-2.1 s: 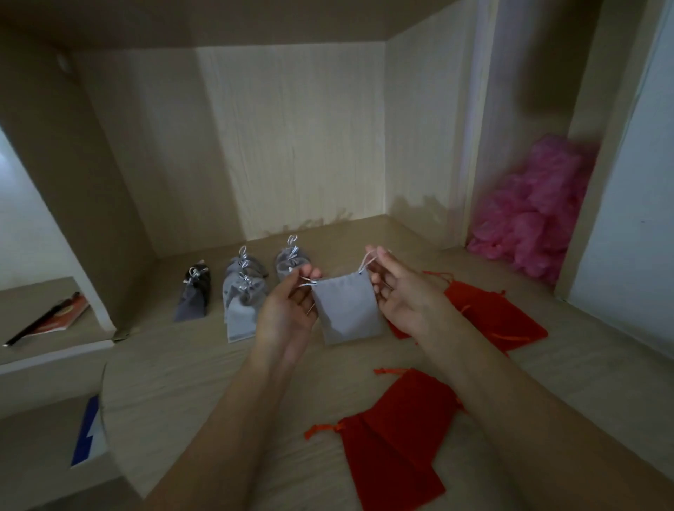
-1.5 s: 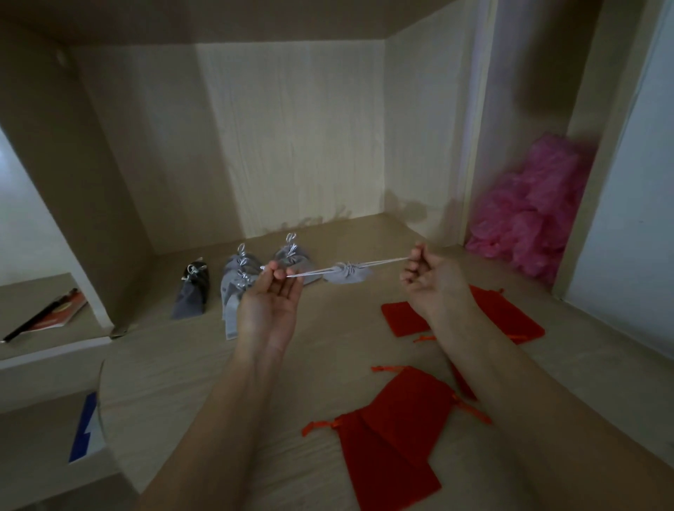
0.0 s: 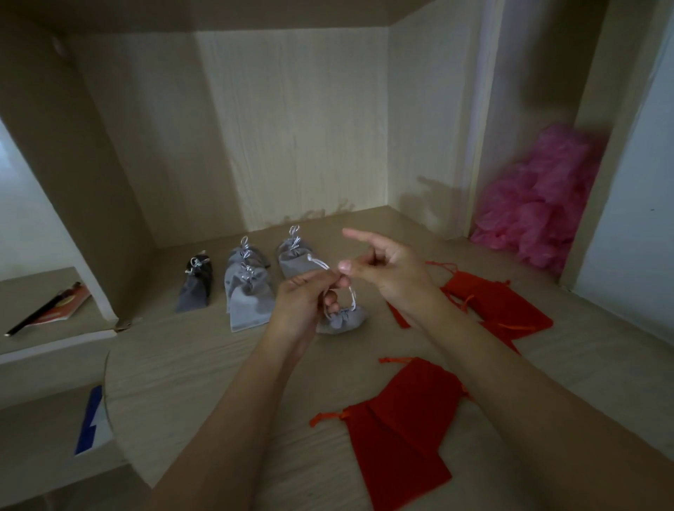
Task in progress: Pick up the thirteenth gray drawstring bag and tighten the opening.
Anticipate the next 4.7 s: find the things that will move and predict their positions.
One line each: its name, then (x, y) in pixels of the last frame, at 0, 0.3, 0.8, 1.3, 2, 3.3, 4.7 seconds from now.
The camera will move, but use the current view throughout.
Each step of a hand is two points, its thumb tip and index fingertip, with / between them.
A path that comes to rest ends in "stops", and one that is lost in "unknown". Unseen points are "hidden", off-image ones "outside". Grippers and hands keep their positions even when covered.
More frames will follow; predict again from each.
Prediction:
gray drawstring bag: (342, 319) (337, 308) (355, 304) (344, 304) (367, 306) (371, 319) (344, 321)
left hand: (336, 270)/(348, 277) (328, 259)/(343, 266) (336, 271)/(335, 265) (344, 268)/(347, 276) (331, 266)/(333, 277) (370, 320)/(369, 324) (330, 268)/(336, 278)
right hand: (338, 266)/(342, 230) (330, 286)/(330, 271) (353, 255)/(352, 283) (365, 255)/(356, 261) (380, 243)/(373, 250) (382, 313)/(380, 309) (338, 281)/(334, 286)

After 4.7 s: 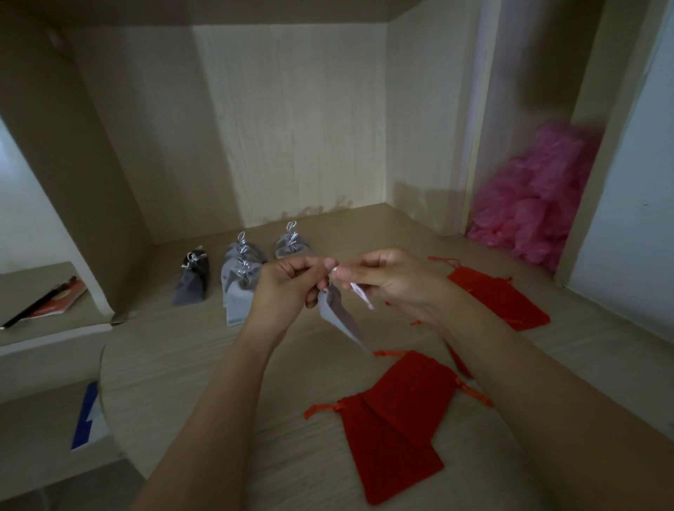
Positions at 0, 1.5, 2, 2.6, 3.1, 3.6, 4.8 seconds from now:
gray drawstring bag: (339, 314) (351, 306) (349, 300) (347, 322) (337, 311) (349, 296) (352, 244)
left hand: (326, 262)/(332, 272) (331, 262)/(342, 270) (331, 255)/(344, 266) (337, 276)/(346, 273) (328, 267)/(328, 265) (329, 255)/(325, 255) (351, 271)/(350, 266)
right hand: (333, 274)/(330, 279) (336, 275)/(342, 269) (332, 276)/(332, 273) (333, 277)/(333, 279) (337, 254)/(348, 278) (336, 255)/(336, 261) (368, 231)/(362, 234)

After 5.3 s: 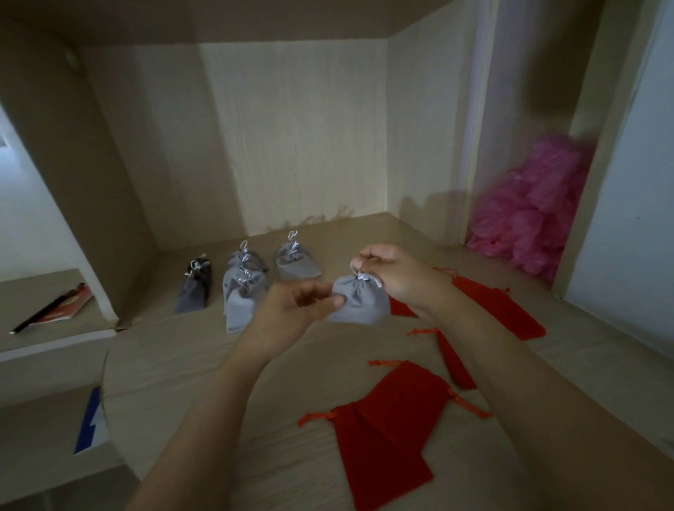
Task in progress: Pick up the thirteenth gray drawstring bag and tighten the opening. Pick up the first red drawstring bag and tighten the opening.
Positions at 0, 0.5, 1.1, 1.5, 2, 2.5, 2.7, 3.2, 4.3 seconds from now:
gray drawstring bag: (360, 300) (303, 263) (302, 269) stops
red drawstring bag: (404, 407) (404, 407) (404, 407) (404, 407) (376, 350) (358, 295) (364, 313) (361, 293) (326, 349)
left hand: (341, 300)/(343, 294) (277, 266)/(282, 267) (314, 275)/(311, 276) (393, 361)/(399, 352) (359, 307)/(364, 309) (324, 281)/(328, 272) (320, 285)/(325, 285) (300, 265)/(303, 287) (331, 289)/(333, 289)
right hand: (351, 260)/(350, 270) (384, 301)/(386, 297) (382, 302)/(381, 294) (385, 304)/(382, 300) (391, 270)/(383, 272) (380, 270)/(380, 289) (381, 273)/(385, 291) (416, 244)/(421, 259) (333, 285)/(330, 278)

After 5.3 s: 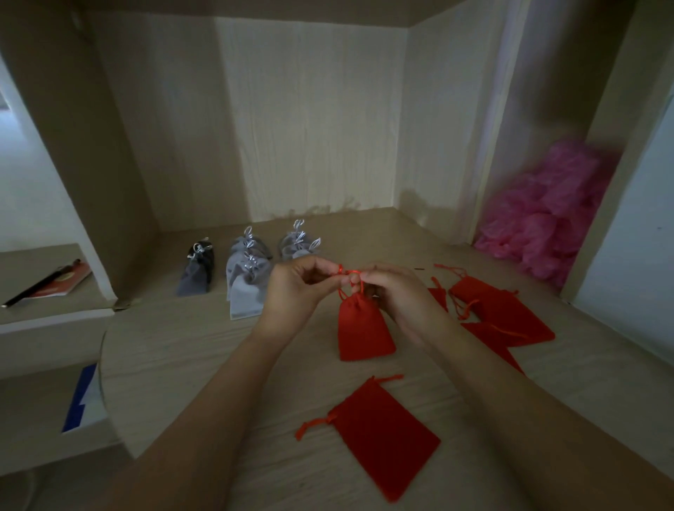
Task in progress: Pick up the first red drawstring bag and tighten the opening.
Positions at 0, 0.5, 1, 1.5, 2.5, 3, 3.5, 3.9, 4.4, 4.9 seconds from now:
red drawstring bag: (363, 330) (341, 333) (366, 285) (388, 305) (361, 312) (351, 313) (348, 293) (346, 304) (356, 298) (352, 301)
left hand: (348, 282)/(342, 274) (344, 274)/(340, 272) (350, 275)/(346, 281) (347, 296)/(346, 291) (344, 277)/(355, 287) (342, 274)/(354, 274) (315, 252)/(324, 250) (321, 249)/(325, 259) (331, 257)/(341, 275) (339, 273)/(346, 260)
right hand: (357, 276)/(349, 281) (351, 276)/(346, 268) (396, 255)/(396, 256) (397, 243)/(395, 253) (346, 301)/(360, 294) (349, 284)/(345, 292) (358, 270)/(341, 269) (357, 271)/(330, 267) (346, 275)/(339, 265) (349, 274)/(347, 265)

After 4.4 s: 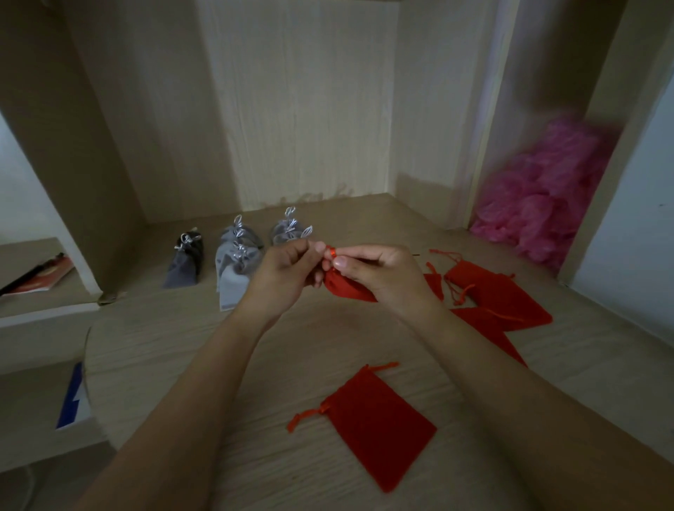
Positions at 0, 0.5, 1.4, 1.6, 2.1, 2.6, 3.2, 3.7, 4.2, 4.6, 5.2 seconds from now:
red drawstring bag: (348, 286) (344, 288) (351, 276) (346, 270) (368, 295) (358, 285) (350, 282) (353, 301) (358, 313) (354, 294) (353, 291)
left hand: (322, 244)/(332, 262) (330, 260)/(338, 247) (333, 247)/(341, 251) (328, 241)/(339, 249) (337, 251)/(342, 264) (335, 248)/(345, 252) (333, 236)/(346, 248) (342, 261)/(350, 255) (346, 276)/(351, 270) (341, 256)/(343, 255) (348, 254)/(348, 244)
right hand: (338, 261)/(330, 252) (340, 260)/(338, 251) (341, 246)/(337, 240) (334, 247)/(338, 239) (340, 263)/(347, 256) (339, 258)/(346, 255) (334, 246)/(335, 259) (345, 264)/(350, 272) (351, 266)/(356, 275) (354, 250)/(351, 272) (351, 255)/(354, 256)

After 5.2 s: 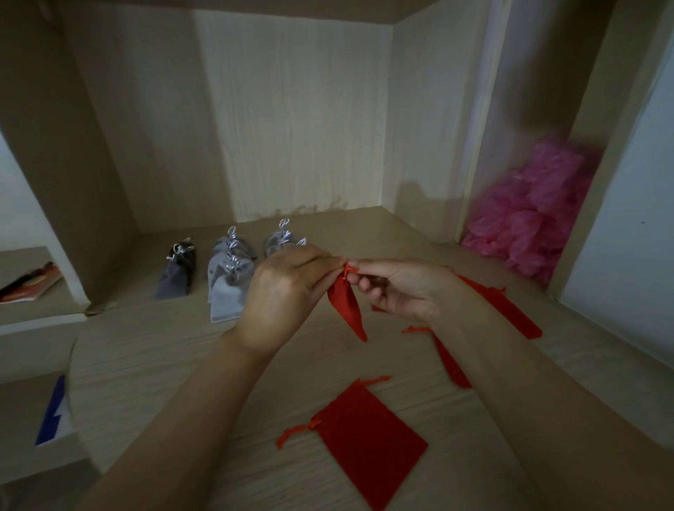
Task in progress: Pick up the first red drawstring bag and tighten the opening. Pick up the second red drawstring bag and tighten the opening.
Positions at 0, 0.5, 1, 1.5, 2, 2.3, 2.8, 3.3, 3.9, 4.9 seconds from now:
red drawstring bag: (345, 303) (339, 303) (349, 293) (351, 293) (364, 292) (353, 287) (368, 276) (387, 275) (337, 233) (332, 234)
left hand: (340, 267)/(341, 257) (341, 258)/(334, 247) (331, 252)/(328, 248) (331, 250)/(331, 251) (331, 238)/(328, 235) (319, 235)/(315, 238) (330, 237)/(340, 247) (354, 258)/(357, 259) (319, 227)/(320, 219) (346, 248)/(331, 247)
right hand: (343, 267)/(346, 269) (342, 262)/(344, 267) (334, 256)/(329, 245) (335, 254)/(336, 249) (336, 244)/(334, 256) (341, 240)/(338, 244) (350, 227)/(351, 233) (365, 232)/(368, 229) (396, 286)/(400, 272) (392, 283)/(406, 277)

